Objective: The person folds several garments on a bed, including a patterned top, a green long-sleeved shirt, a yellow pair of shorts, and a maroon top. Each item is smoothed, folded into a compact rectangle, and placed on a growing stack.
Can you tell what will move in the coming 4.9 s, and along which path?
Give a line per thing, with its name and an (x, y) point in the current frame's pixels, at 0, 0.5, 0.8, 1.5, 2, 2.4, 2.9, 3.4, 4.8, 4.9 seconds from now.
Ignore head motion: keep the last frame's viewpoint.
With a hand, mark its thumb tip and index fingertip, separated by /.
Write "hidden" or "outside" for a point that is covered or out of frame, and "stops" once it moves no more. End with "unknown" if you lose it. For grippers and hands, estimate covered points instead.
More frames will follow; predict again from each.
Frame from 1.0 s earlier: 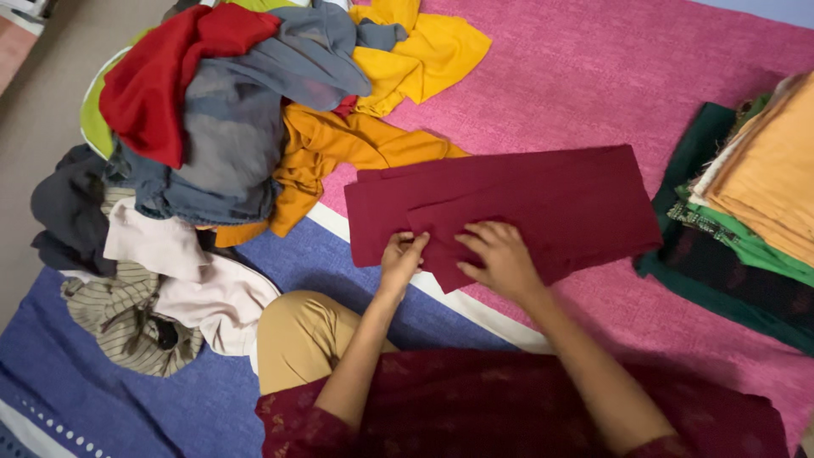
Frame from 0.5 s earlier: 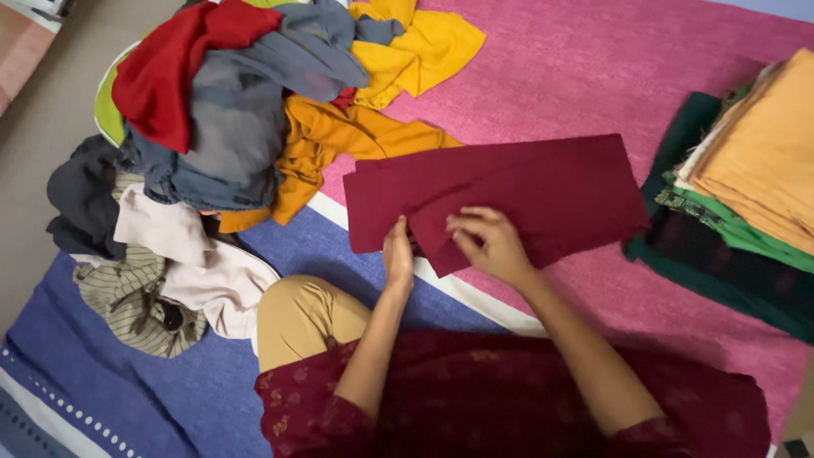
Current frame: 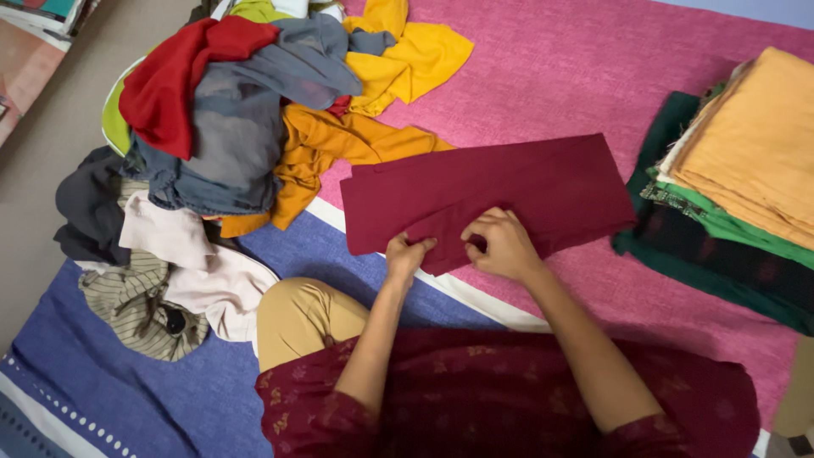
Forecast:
maroon garment: (487, 200) (485, 194) (476, 201) (470, 202) (481, 202) (489, 200) (528, 212) (500, 220) (498, 196) (502, 208)
left hand: (433, 236)/(428, 231) (421, 162)/(407, 145) (380, 201)/(362, 186) (405, 203)/(391, 180) (414, 213)/(394, 192) (496, 208)/(484, 183) (502, 184)/(533, 186) (446, 214)/(450, 207) (553, 241)/(515, 215) (544, 250)/(518, 233)
right hand: (467, 250)/(463, 240) (462, 240)/(473, 222) (507, 228)/(528, 232) (575, 187)/(599, 181) (592, 189)/(601, 191) (602, 181)/(605, 171) (579, 188)/(596, 134) (522, 217)/(555, 186) (580, 159)/(536, 170) (582, 169)/(546, 185)

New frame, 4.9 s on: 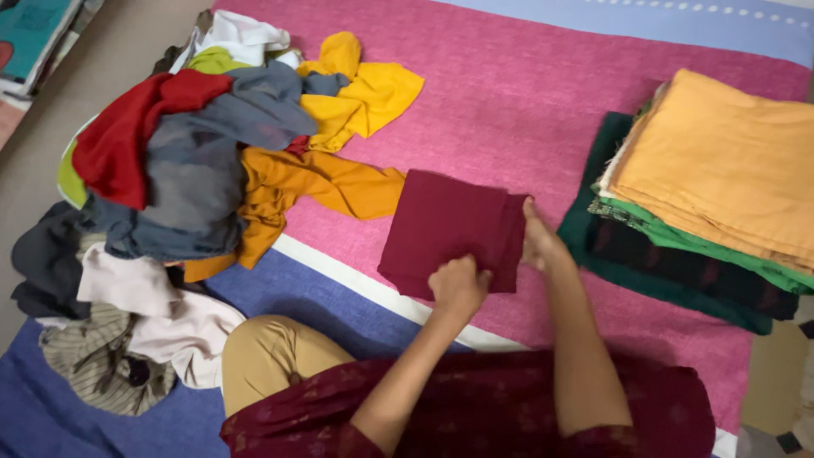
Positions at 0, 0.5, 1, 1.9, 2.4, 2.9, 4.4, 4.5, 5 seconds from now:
maroon garment: (454, 234) (452, 237) (451, 236) (448, 236) (483, 242) (731, 159) (731, 186) (733, 191) (703, 184)
left hand: (495, 271)/(470, 257) (487, 265)/(475, 255) (488, 255)/(475, 245) (475, 278)/(468, 263) (448, 255)/(465, 248) (607, 200)/(588, 166) (629, 227)/(629, 185) (583, 223)/(581, 180) (305, 224)/(262, 187)
right hand: (524, 193)/(497, 210) (505, 222)/(503, 224) (500, 230)/(502, 221) (476, 245)/(478, 233) (488, 245)/(485, 217) outside (692, 188)/(737, 172) (662, 185)/(699, 165) (417, 262)/(420, 230)

